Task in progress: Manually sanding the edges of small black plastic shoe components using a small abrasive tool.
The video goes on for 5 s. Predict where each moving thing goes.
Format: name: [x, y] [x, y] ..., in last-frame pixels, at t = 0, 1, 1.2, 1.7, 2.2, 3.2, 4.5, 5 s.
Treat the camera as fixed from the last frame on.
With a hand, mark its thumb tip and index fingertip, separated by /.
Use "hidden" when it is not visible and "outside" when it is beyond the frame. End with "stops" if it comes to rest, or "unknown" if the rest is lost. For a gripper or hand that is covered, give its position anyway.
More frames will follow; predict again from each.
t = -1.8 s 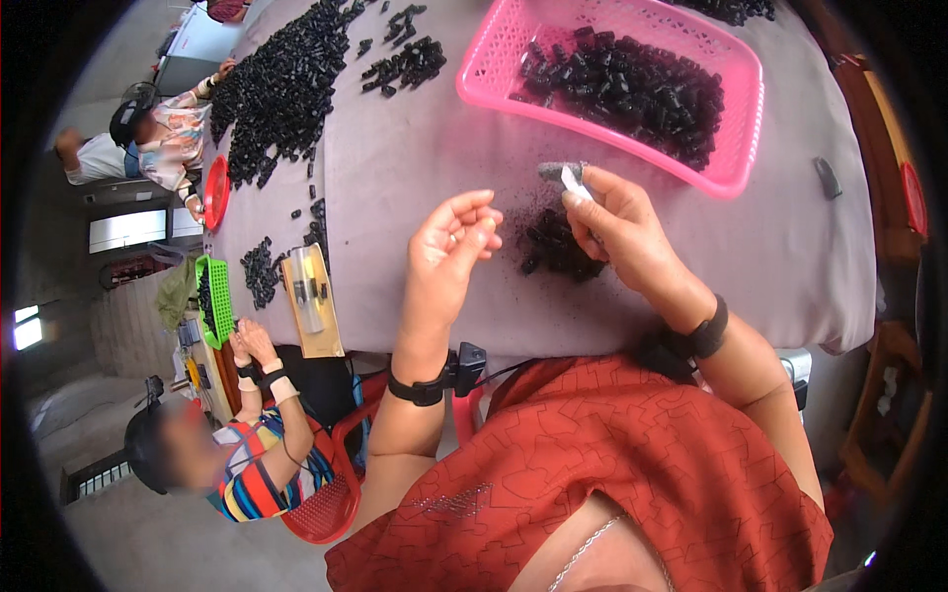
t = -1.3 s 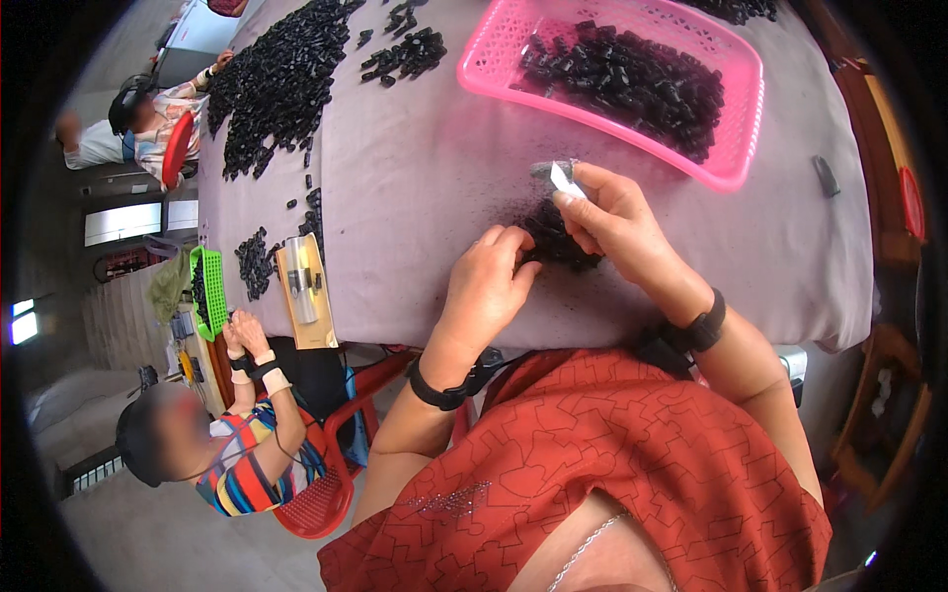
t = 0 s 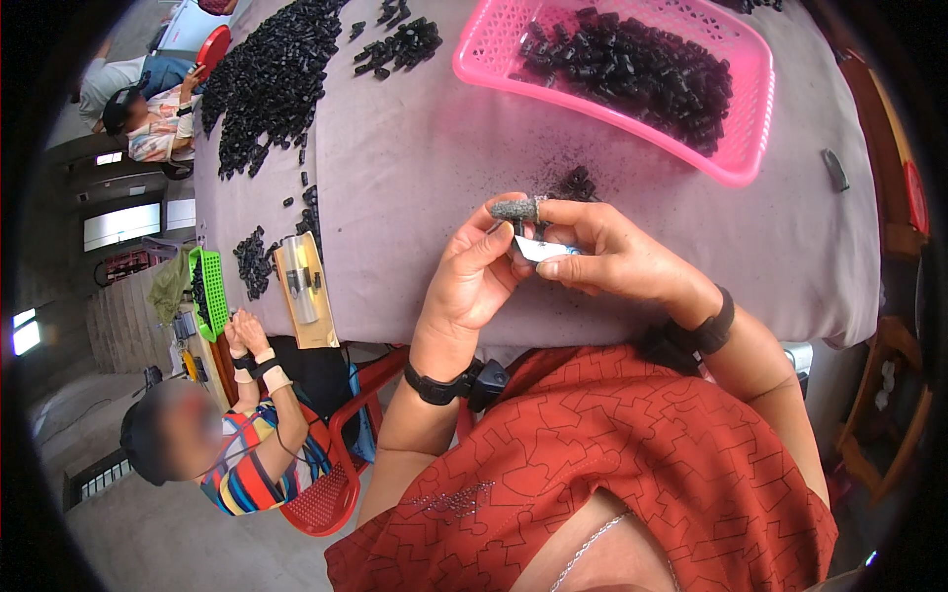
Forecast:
small silver blade tool: [542, 250] [545, 249] [542, 242] [547, 222] [563, 186] [575, 173] [540, 250] [541, 252]
small black plastic piece: [518, 231] [520, 250] [518, 243] [523, 223] [488, 119] hidden hidden hidden
left hand: [505, 223]/[517, 197] [506, 240]/[522, 207] [506, 231]/[523, 201] [504, 212]/[524, 186] [472, 113]/[486, 96] [542, 233]/[535, 213] [501, 221]/[509, 205] [502, 224]/[512, 202]
right hand: [543, 269]/[512, 228] [544, 268]/[516, 249] [541, 256]/[515, 244] [544, 233]/[515, 219] [554, 201]/[546, 201] [566, 183]/[557, 179] [541, 271]/[508, 220] [544, 272]/[505, 227]

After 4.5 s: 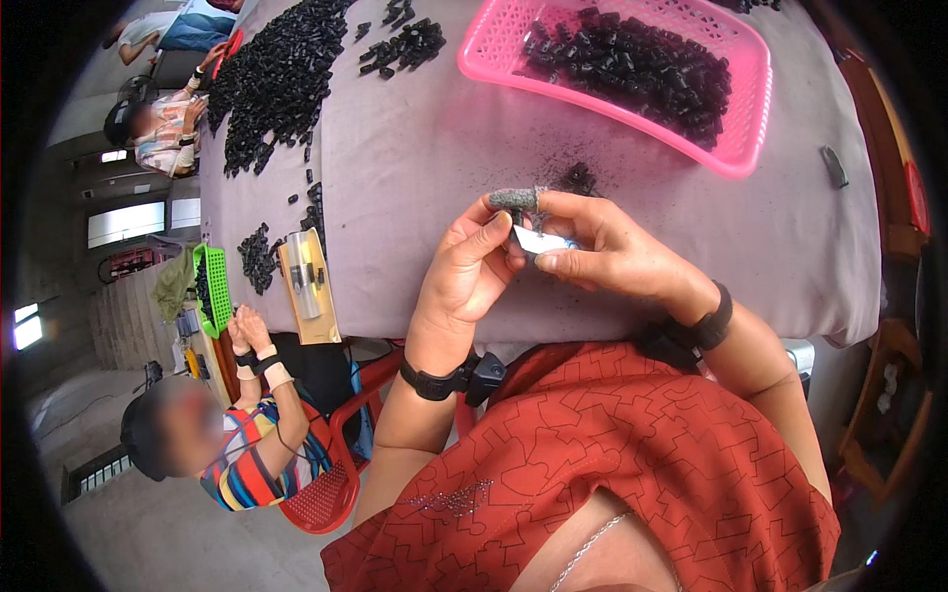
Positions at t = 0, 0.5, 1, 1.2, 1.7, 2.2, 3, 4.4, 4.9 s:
small silver blade tool: [541, 241] [542, 244] [547, 222] [547, 216] [547, 205] [602, 149] [578, 159] [540, 241] [541, 243]
small black plastic piece: [515, 219] [517, 223] [504, 224] [501, 222] [484, 189] hidden hidden hidden hidden
left hand: [503, 214]/[510, 199] [503, 217]/[514, 196] [491, 215]/[505, 194] [486, 217]/[499, 199] [475, 180]/[488, 160] [541, 64]/[535, 37] [567, 217]/[565, 194] [501, 216]/[514, 186] [504, 220]/[516, 192]
right hand: [542, 261]/[510, 212] [544, 263]/[506, 219] [545, 236]/[513, 211] [544, 230]/[520, 218] [544, 218]/[537, 217] [591, 156]/[575, 136] [571, 173]/[562, 170] [543, 262]/[509, 205] [542, 263]/[509, 213]

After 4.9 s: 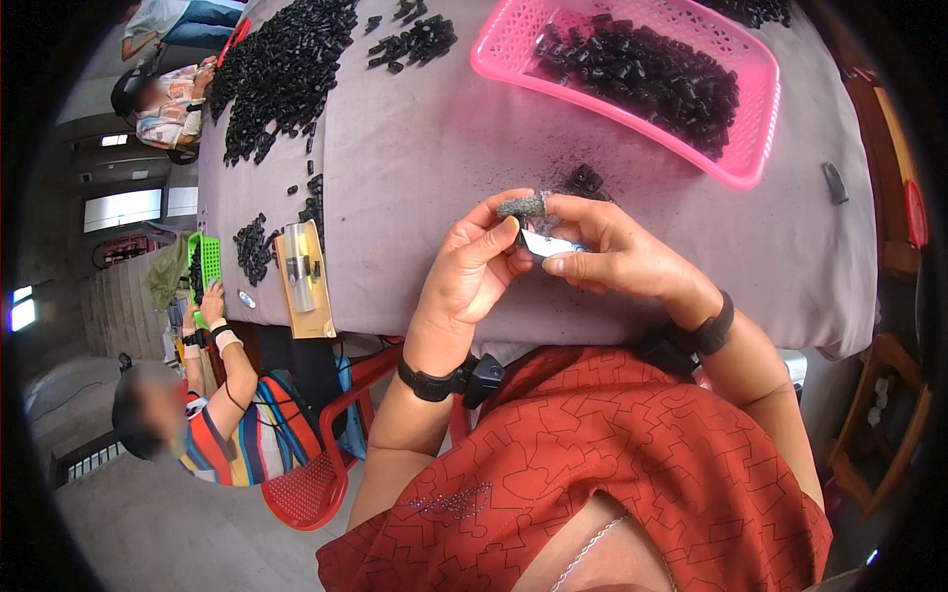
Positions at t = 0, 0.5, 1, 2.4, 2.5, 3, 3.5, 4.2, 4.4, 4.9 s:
small silver blade tool: [548, 244] [552, 240] [549, 252] [547, 251] [547, 253] [547, 250] [546, 251] [557, 205] [565, 193] [578, 181]
small black plastic piece: [521, 231] [525, 239] [523, 235] [522, 231] [524, 232] [522, 232] [523, 233] [527, 198] [511, 147] hidden
left hand: [511, 219]/[523, 192] [515, 226]/[527, 196] [513, 226]/[525, 197] [512, 226]/[530, 196] [512, 226]/[530, 197] [512, 229]/[531, 198] [512, 227]/[526, 201] [518, 180]/[529, 157] [503, 139]/[512, 118] [556, 89]/[562, 64]
right hand: [550, 264]/[517, 213] [550, 257]/[521, 224] [550, 271]/[523, 236] [546, 267]/[525, 245] [547, 270]/[526, 249] [547, 267]/[528, 254] [546, 269]/[522, 249] [556, 217]/[529, 187] [561, 203]/[538, 166] [569, 193]/[563, 189]

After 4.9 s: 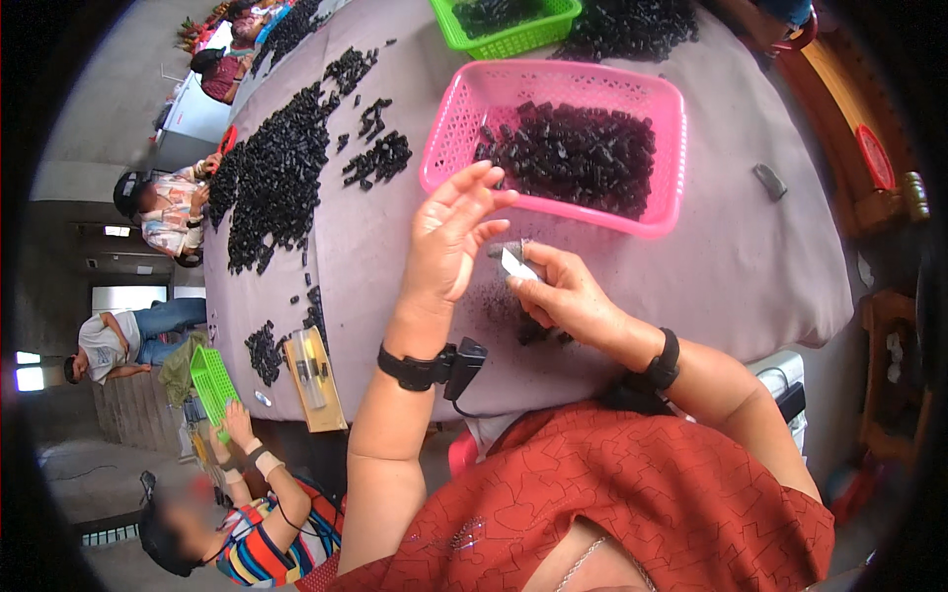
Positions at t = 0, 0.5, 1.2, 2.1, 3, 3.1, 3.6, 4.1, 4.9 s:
small silver blade tool: [518, 266] [527, 242] [523, 252] [502, 304] [500, 334] [500, 334] [501, 305] [505, 292] [506, 298]
small black plastic piece: hidden hidden hidden [462, 311] [485, 319] [485, 319] [484, 319] [482, 314] [515, 329]
left hand: [483, 195]/[488, 168] [531, 319]/[529, 300] [530, 337]/[525, 324] [451, 309]/[457, 291] [474, 316]/[479, 293] [473, 316]/[479, 294] [472, 313]/[481, 290] [466, 315]/[472, 301] [502, 327]/[510, 314]
right hand: [512, 279]/[509, 276] [521, 255]/[515, 251] [517, 267]/[515, 265] [500, 317]/[489, 306] [503, 349]/[476, 316] [503, 349]/[475, 316] [500, 317]/[486, 310] [502, 307]/[499, 305] [503, 313]/[503, 311]

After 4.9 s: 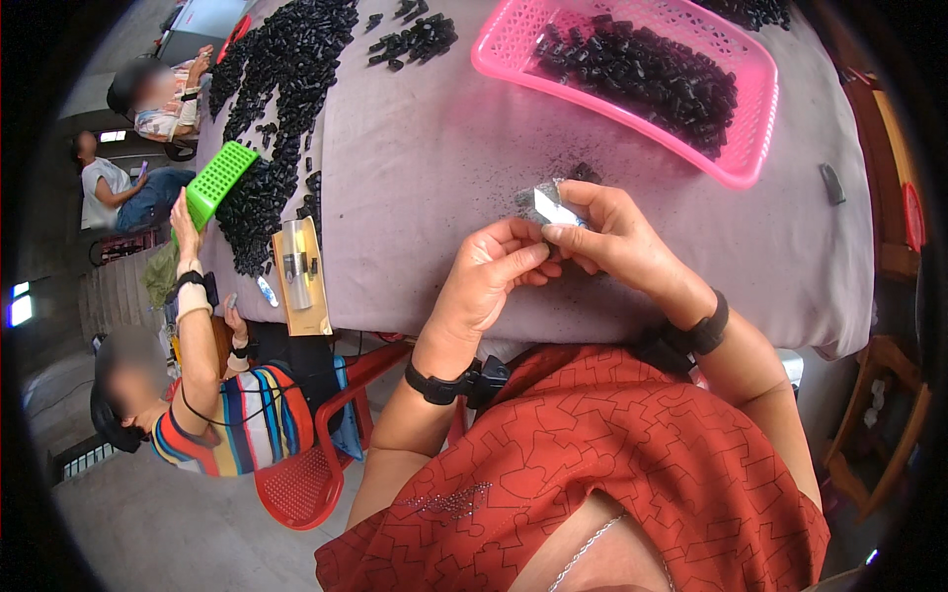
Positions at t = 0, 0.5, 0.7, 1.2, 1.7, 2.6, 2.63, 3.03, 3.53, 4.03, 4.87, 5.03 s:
small silver blade tool: [555, 212] [551, 217] [544, 235] [542, 249] [542, 246] [541, 253] [542, 255] [540, 248] [542, 233] [545, 233] [546, 222] [550, 213]
small black plastic piece: [551, 250] [513, 218] [516, 224] [522, 227] [522, 226] [524, 231] [524, 232] [523, 226] [523, 239] [522, 236] [524, 229] [503, 183]
left hand: [538, 244]/[548, 232] [502, 220]/[513, 210] [503, 219]/[518, 207] [503, 226]/[524, 211] [501, 227]/[521, 220] [503, 228]/[522, 221] [503, 230]/[522, 222] [500, 226]/[522, 217] [504, 226]/[526, 217] [504, 224]/[527, 217] [513, 218]/[527, 209] [493, 184]/[504, 175]
right hand: [550, 227]/[547, 226] [548, 236]/[534, 222] [539, 251]/[521, 219] [539, 270]/[512, 214] [542, 262]/[510, 218] [539, 264]/[515, 230] [540, 267]/[516, 233] [539, 262]/[514, 224] [540, 251]/[522, 234] [542, 247]/[527, 237] [543, 234]/[527, 218] [548, 229]/[530, 201]

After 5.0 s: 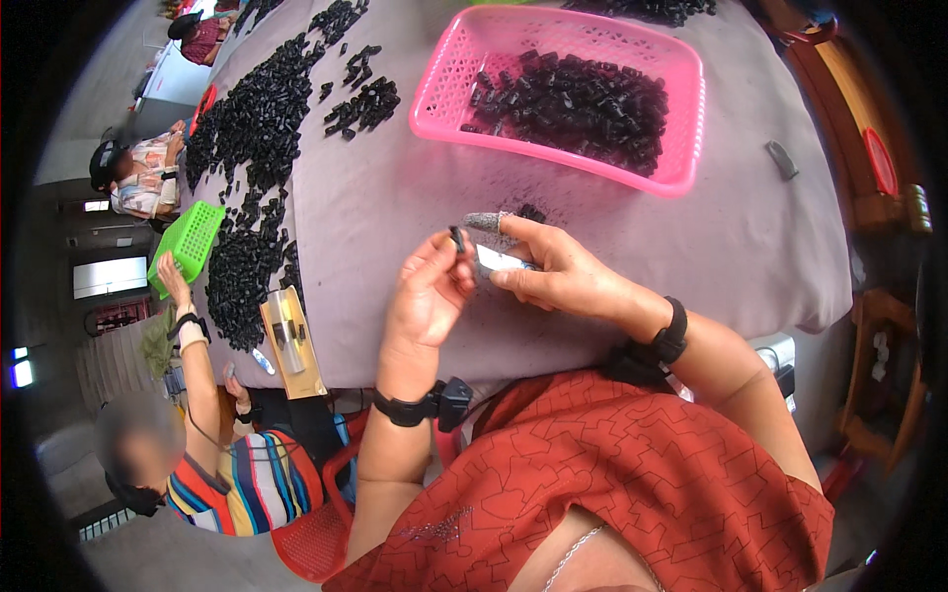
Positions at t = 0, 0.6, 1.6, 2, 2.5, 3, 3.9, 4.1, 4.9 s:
small silver blade tool: [499, 260] [531, 201] [562, 196] [522, 238] [561, 241] [529, 345] [533, 372] [530, 372] [529, 357]
small black plastic piece: hidden hidden hidden hidden hidden [506, 324] [515, 348] [515, 347] [508, 354]
left hand: [446, 241]/[456, 230] [469, 136]/[483, 119] [534, 294]/[532, 274] [524, 298]/[524, 278] [518, 287]/[519, 273] [487, 325]/[498, 304] [505, 346]/[513, 316] [502, 345]/[510, 317] [494, 348]/[508, 319]
right hand: [497, 276]/[481, 252] [519, 214]/[515, 215] [557, 217]/[554, 196] [521, 261]/[525, 235] [556, 264]/[555, 251] [532, 372]/[514, 310] [536, 393]/[504, 332] [536, 391]/[505, 336] [529, 377]/[507, 341]

